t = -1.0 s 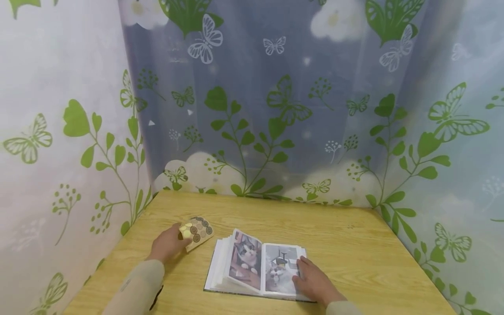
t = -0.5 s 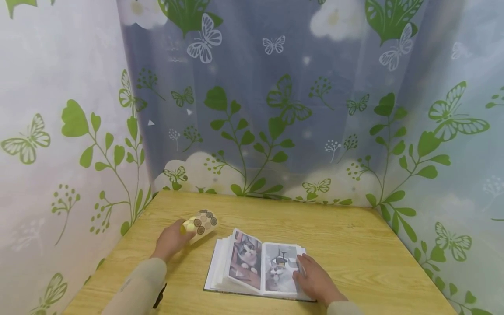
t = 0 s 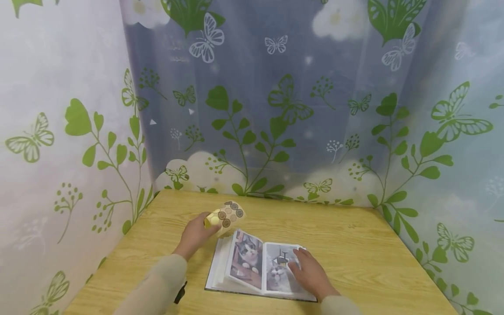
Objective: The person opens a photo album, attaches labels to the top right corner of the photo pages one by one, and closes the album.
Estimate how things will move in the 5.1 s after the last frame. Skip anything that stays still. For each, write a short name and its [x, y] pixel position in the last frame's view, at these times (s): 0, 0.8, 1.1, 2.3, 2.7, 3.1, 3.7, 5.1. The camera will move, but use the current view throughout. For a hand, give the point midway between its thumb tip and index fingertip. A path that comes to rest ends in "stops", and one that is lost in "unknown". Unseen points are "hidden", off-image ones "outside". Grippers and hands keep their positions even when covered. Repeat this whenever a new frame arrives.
sheet of round stickers: [225, 217] [260, 216] [269, 220] [273, 226] [271, 228] [272, 228] [271, 238] [266, 230]
left hand: [218, 216] [250, 217] [259, 221] [264, 229] [264, 231] [264, 232] [261, 233] [261, 229]
right hand: [290, 251] [279, 233] [278, 227] [271, 227] [268, 229] [268, 231] [285, 223] [286, 228]

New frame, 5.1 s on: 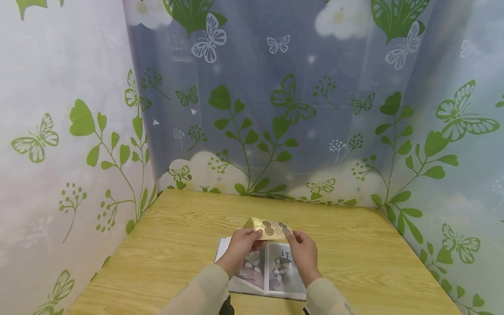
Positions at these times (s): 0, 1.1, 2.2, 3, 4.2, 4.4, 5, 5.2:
sheet of round stickers: [269, 230] [258, 231] [259, 233] [262, 237] [219, 232] [207, 233] [204, 235] [201, 235]
round tan sticker: hidden hidden hidden [271, 241] [286, 247] stops
left hand: [263, 229] [265, 237] [264, 240] [262, 238] [210, 230] [199, 232] [199, 229] [220, 227]
right hand: [288, 228] [268, 235] [266, 239] [272, 237] [289, 241] stops

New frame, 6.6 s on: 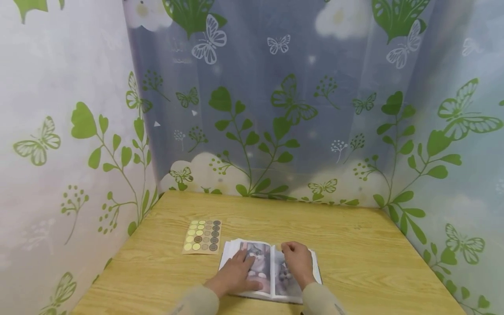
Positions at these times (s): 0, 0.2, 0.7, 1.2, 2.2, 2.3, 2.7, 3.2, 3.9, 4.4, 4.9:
round tan sticker: [283, 248] [278, 246] [275, 244] [271, 245] hidden hidden hidden hidden hidden hidden hidden
right hand: [281, 240] [278, 240] [275, 240] [271, 239] [265, 247] [265, 249] [264, 251] [261, 249] [262, 255] [265, 253] [263, 250]

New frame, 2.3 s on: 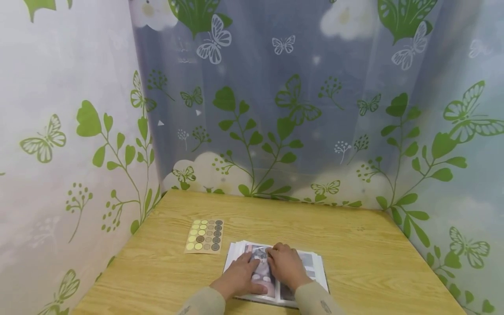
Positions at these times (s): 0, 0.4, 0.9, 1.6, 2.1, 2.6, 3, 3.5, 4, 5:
photo album with cat pictures: [277, 275] [277, 275] [277, 275] [277, 275] [277, 275] [277, 275] [277, 275] [277, 275] [269, 272] [261, 268]
left hand: [263, 269] [263, 269] [263, 269] [262, 269] [262, 269] [263, 269] [263, 269] [263, 269] [257, 266] [245, 255]
right hand: [267, 249] [266, 251] [263, 250] [264, 255] [267, 253] [265, 251] [262, 251] [264, 253] [264, 257] [282, 267]

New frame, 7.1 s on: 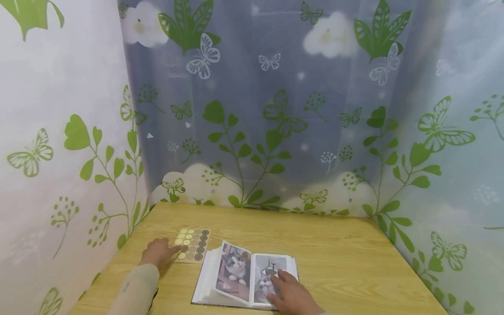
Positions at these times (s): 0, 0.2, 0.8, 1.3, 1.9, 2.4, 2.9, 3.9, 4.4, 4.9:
sheet of round stickers: [191, 245] [191, 245] [188, 244] [187, 244] [188, 243] [192, 243] [192, 246] [190, 239] [203, 224] [227, 225]
left hand: [180, 239] [181, 241] [180, 247] [181, 247] [181, 248] [183, 246] [183, 245] [185, 232] [199, 220] [222, 221]

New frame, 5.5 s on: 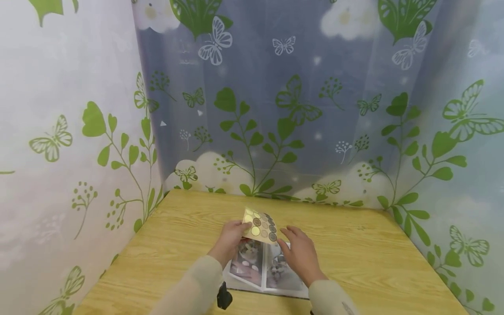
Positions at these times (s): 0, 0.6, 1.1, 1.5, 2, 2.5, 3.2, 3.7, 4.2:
sheet of round stickers: [260, 227] [266, 235] [266, 240] [267, 242] [269, 245] [266, 247] [235, 236] [204, 235] [194, 240]
round tan sticker: hidden hidden hidden hidden [278, 242] [287, 241] [287, 253] stops
left hand: [252, 221] [266, 232] [269, 235] [269, 237] [268, 238] [259, 236] [228, 225] [198, 228] [181, 231]
right hand: [278, 231] [269, 231] [269, 235] [271, 236] [275, 236] [284, 236] [289, 247] stops

